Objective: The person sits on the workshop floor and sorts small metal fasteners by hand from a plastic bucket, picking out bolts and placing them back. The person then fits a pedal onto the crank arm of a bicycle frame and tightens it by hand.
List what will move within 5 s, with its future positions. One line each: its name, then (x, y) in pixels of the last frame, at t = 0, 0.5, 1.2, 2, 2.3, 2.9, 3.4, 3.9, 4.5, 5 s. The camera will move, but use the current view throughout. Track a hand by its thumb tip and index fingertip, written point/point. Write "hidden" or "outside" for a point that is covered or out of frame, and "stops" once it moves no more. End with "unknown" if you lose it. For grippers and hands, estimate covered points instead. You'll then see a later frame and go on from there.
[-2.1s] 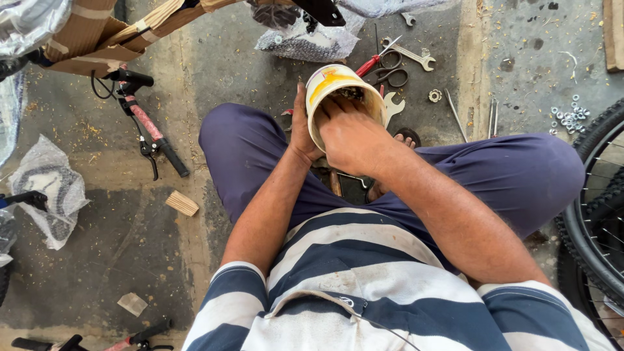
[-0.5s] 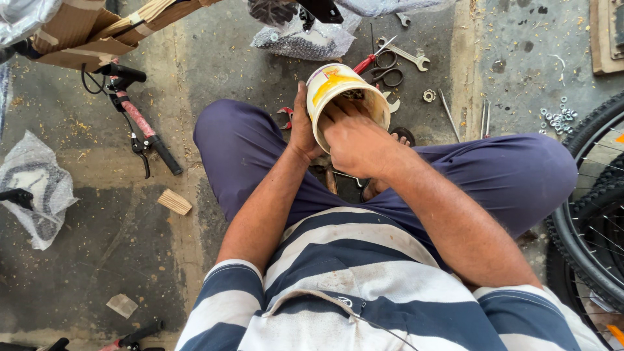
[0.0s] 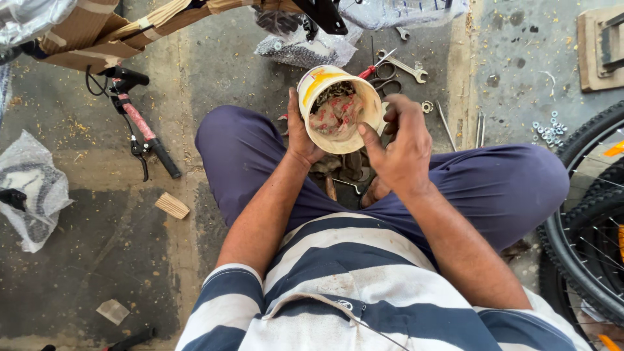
white and yellow plastic bucket of fasteners: (339, 109) (336, 117) (338, 105) (341, 106) (343, 108) (336, 107) (339, 107) (342, 107) (348, 116) (353, 120)
left hand: (288, 91)/(333, 83) (292, 88)/(340, 83) (291, 89)/(331, 83) (292, 91)/(332, 84) (294, 91)/(336, 86) (287, 88)/(328, 82) (289, 90)/(330, 85) (293, 91)/(334, 84) (301, 94)/(339, 89) (311, 97)/(341, 95)
right hand: (363, 125)/(385, 101) (357, 119)/(351, 95) (330, 140)/(337, 126) (337, 139)/(328, 114) (339, 145)/(331, 119) (330, 154)/(320, 138) (336, 155)/(324, 143) (341, 141)/(332, 121) (330, 141)/(317, 108) (342, 131)/(333, 106)

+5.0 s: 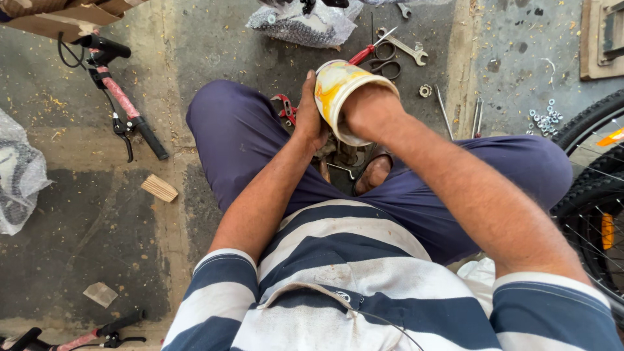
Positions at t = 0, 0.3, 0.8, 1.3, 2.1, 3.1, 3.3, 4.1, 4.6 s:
white and yellow plastic bucket of fasteners: (353, 98) (351, 91) (345, 88) (341, 92) (339, 93) (337, 94) (338, 94) (340, 94) (343, 93)
red-printed white plastic wrapper: hidden hidden (340, 113) (330, 120) (326, 120) (340, 93) (343, 92) (324, 120) (331, 121)
left hand: (310, 72)/(341, 71) (305, 69)/(339, 67) (295, 65)/(336, 61) (291, 70)/(329, 64) (288, 71)/(327, 65) (290, 73)/(331, 64) (291, 73)/(329, 64) (289, 71)/(323, 74) (294, 71)/(335, 66)
right hand: (342, 108)/(333, 81) (353, 100)/(345, 88) (350, 133)/(331, 121) (332, 167)/(334, 125) (348, 155)/(332, 132) (359, 82)/(355, 71) (360, 79)/(360, 69) (331, 140)/(328, 124) (336, 121)/(335, 109)

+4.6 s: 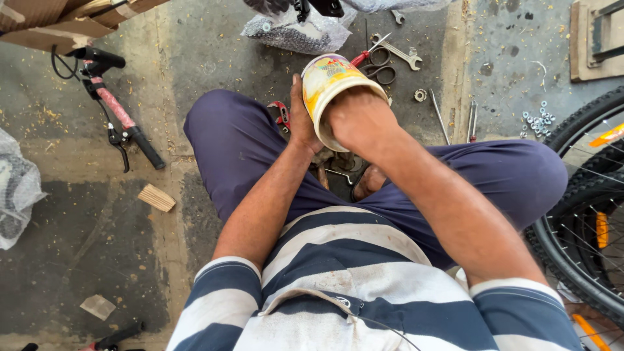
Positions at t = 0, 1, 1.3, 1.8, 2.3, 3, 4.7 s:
white and yellow plastic bucket of fasteners: (341, 96) (346, 99) (343, 99) (345, 101) (333, 108) (350, 119) (340, 78)
red-printed white plastic wrapper: (330, 124) (342, 125) (343, 120) (339, 119) (335, 127) (346, 135) (349, 97)
silver L-shaped hex key: hidden hidden (365, 103) (379, 106) (438, 91) hidden hidden
dirty beige plastic pouch: hidden hidden hidden (357, 97) (359, 104) (362, 114) hidden
left hand: (293, 76)/(333, 70) (296, 76)/(332, 71) (294, 76)/(332, 70) (294, 77)/(336, 72) (298, 72)/(351, 70) (306, 86)/(345, 89) (225, 284)/(219, 277)
right hand: (335, 123)/(334, 111) (353, 121)/(340, 102) (361, 118)/(355, 93) (379, 103)/(378, 93) (477, 68)/(458, 70) (384, 89)/(372, 88) (369, 71)/(367, 73)

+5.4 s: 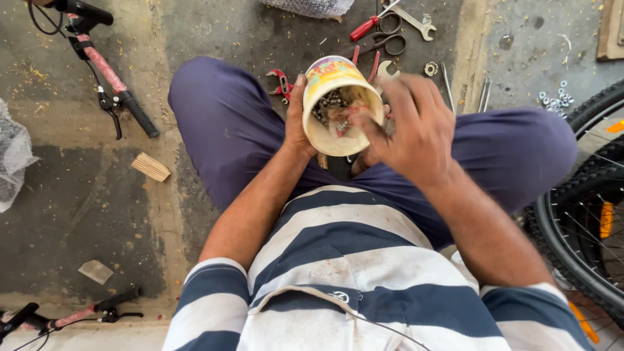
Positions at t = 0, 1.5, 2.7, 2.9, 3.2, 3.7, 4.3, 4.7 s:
white and yellow plastic bucket of fasteners: (342, 105) (357, 101) (348, 103) (344, 104) (344, 103) (347, 104) (358, 102) (354, 100)
red-printed white plastic wrapper: (342, 121) (362, 104) (429, 91) (450, 107) (515, 66) (554, 32) hidden hidden
dirty beige plastic pouch: (359, 98) (345, 104) (345, 103) (344, 102) (346, 102) (346, 102) (356, 100) (425, 73)
left hand: (299, 76)/(336, 75) (314, 75)/(344, 75) (308, 75)/(339, 71) (307, 75)/(338, 71) (310, 74)/(344, 69) (310, 74)/(335, 72) (319, 75)/(347, 77) (310, 72)/(345, 70)
right hand: (360, 114)/(373, 85) (381, 115)/(376, 98) (438, 93)/(469, 89) (471, 92)/(494, 88) (534, 78)/(542, 62) (525, 74)/(557, 50) (368, 132)/(361, 113) (444, 72)/(445, 52)

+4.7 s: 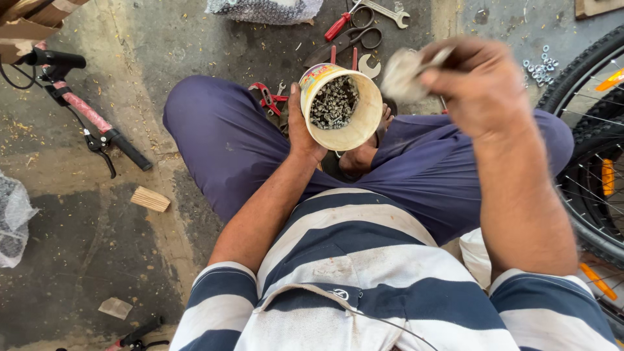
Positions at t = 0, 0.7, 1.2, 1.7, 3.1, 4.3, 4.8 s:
white and yellow plastic bucket of fasteners: (340, 107) (338, 105) (337, 102) (330, 115) (333, 106) stops
dirty beige plastic pouch: (406, 75) (401, 88) (396, 84) stops
right hand: (424, 73)/(422, 54) (396, 69)/(404, 62) (373, 129)/(351, 77) (360, 145)/(357, 93) (362, 138)/(348, 100) (356, 136)/(351, 101) (360, 141)/(348, 107)

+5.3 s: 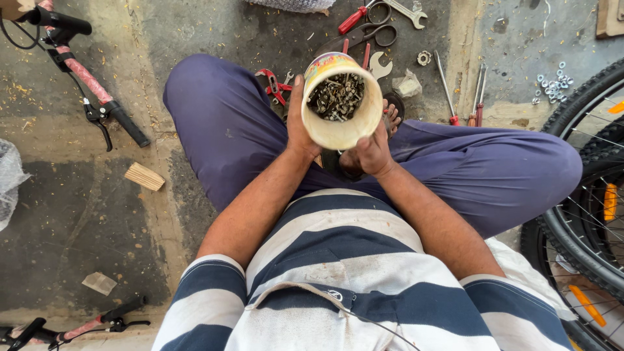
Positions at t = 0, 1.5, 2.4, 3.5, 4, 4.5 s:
white and yellow plastic bucket of fasteners: (341, 101) (341, 101) (342, 99) (213, 107) (158, 210) (182, 226)
left hand: (296, 80)/(331, 72) (296, 79)/(325, 74) (295, 78)/(326, 72) (176, 136)/(170, 120) (151, 226)/(152, 218) (186, 246)/(170, 249)
right hand: (362, 145)/(362, 98) (361, 144)/(357, 101) (362, 143)/(359, 98) (342, 126)/(344, 59) (414, 70)/(424, 47) (406, 82)/(408, 75)

